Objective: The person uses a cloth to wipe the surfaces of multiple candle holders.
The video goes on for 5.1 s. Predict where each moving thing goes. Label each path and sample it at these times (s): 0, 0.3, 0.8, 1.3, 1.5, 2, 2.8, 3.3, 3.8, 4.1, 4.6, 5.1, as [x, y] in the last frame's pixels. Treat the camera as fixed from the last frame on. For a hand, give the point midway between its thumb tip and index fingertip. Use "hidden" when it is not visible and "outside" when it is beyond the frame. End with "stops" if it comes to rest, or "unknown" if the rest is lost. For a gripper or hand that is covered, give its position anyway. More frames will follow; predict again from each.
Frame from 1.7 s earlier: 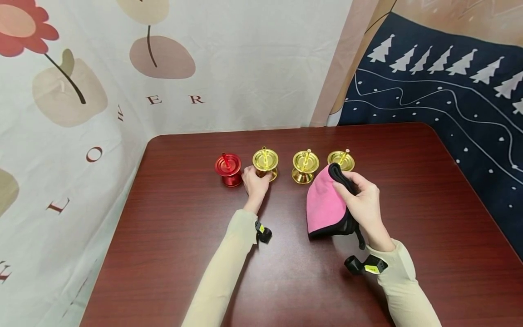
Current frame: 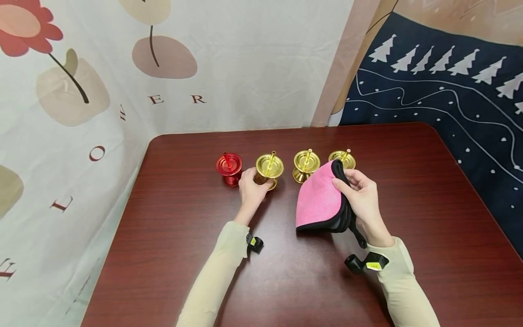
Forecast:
pink cloth with black trim: [323, 201] [322, 202] [319, 201] [316, 201] [312, 196] [311, 192] [309, 190] [305, 191] [305, 190] [306, 189] stops
gold candle holder: [269, 170] [270, 171] [271, 172] [277, 173] [283, 176] [289, 178] [291, 178] [293, 179] [294, 178] stops
left hand: [261, 177] [261, 178] [261, 181] [265, 182] [269, 185] [272, 186] [276, 185] [277, 186] stops
right hand: [329, 177] [327, 176] [325, 177] [323, 176] [322, 173] [317, 173] [306, 174] [304, 174] [306, 172] [309, 171] [314, 168] [320, 170]

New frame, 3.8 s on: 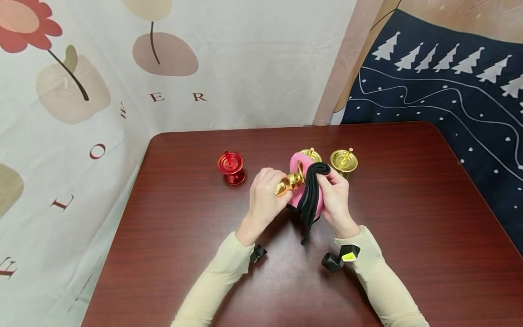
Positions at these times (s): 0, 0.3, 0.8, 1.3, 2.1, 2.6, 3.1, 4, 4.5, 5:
pink cloth with black trim: [307, 189] [308, 188] [308, 188] [312, 187] [318, 190] [324, 178] [308, 192] [305, 181] [310, 194] [312, 198]
gold candle holder: [296, 177] [296, 177] [297, 177] [299, 176] [295, 179] [294, 176] [293, 173] [289, 168] stops
left hand: [281, 184] [282, 183] [281, 183] [283, 184] [280, 187] [279, 184] [280, 180] [276, 175] stops
right hand: [309, 171] [311, 170] [316, 167] [322, 170] [331, 167] [341, 164] [317, 173] [294, 178] [316, 166] [311, 171]

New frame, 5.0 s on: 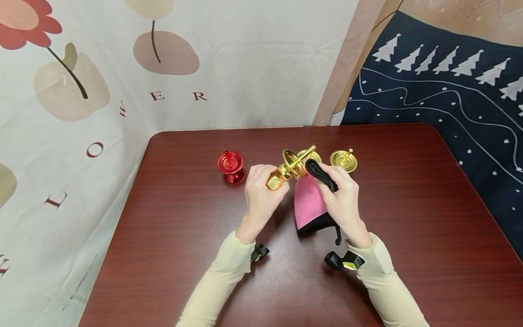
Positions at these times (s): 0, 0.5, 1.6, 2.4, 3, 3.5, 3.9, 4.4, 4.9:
pink cloth with black trim: [312, 198] [316, 199] [326, 193] [318, 187] [313, 201] [316, 197] [316, 204] stops
right hand: [312, 172] [318, 163] [330, 160] [309, 178] [306, 180] [309, 173] [306, 180] [304, 183] [305, 184]

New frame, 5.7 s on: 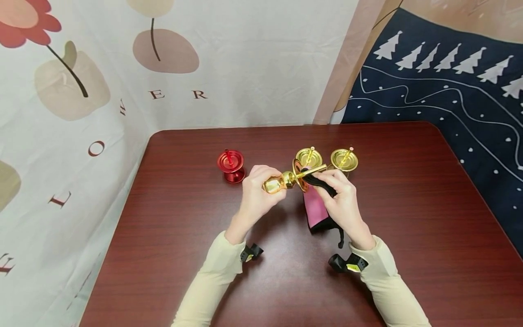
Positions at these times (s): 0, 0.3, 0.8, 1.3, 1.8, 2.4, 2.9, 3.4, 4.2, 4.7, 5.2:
pink cloth with black trim: [316, 202] [313, 212] [300, 218] [297, 214] [300, 213] [302, 208] [301, 205] [303, 201] [303, 199] [302, 197] [299, 206]
gold candle holder: [293, 177] [288, 172] [286, 165] [288, 164] [293, 166] [300, 164] [302, 159] [305, 157] [296, 153] [294, 154] [298, 157]
left hand: [276, 183] [272, 179] [271, 174] [275, 174] [282, 179] [287, 181] [280, 179] [282, 175] [274, 172] [272, 173] [275, 176]
right hand: [307, 181] [305, 186] [296, 188] [294, 184] [297, 183] [304, 178] [306, 175] [307, 173] [299, 177] [296, 177] [295, 175]

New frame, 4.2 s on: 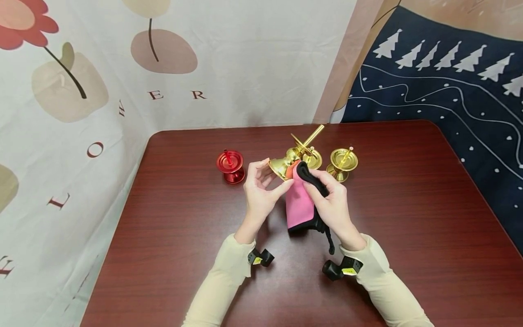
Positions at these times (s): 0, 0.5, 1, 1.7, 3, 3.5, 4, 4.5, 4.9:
right hand: [298, 178] [295, 178] [295, 175] [299, 172] [295, 170] [296, 162] [296, 172] [291, 173] [296, 172]

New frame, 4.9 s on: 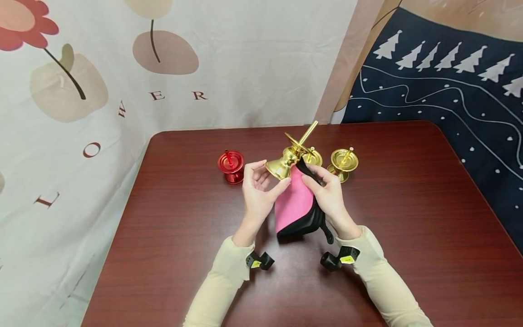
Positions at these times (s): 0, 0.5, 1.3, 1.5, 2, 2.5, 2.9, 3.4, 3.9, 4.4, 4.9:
pink cloth with black trim: [297, 203] [300, 202] [304, 203] [306, 205] [312, 206] [314, 206] [315, 206] [315, 206] [313, 203] stops
gold candle holder: [291, 153] [286, 160] [283, 168] [282, 169] [273, 162] [273, 162] [273, 164] stops
right hand: [296, 172] [296, 173] [299, 175] [300, 177] [307, 177] [311, 177] stops

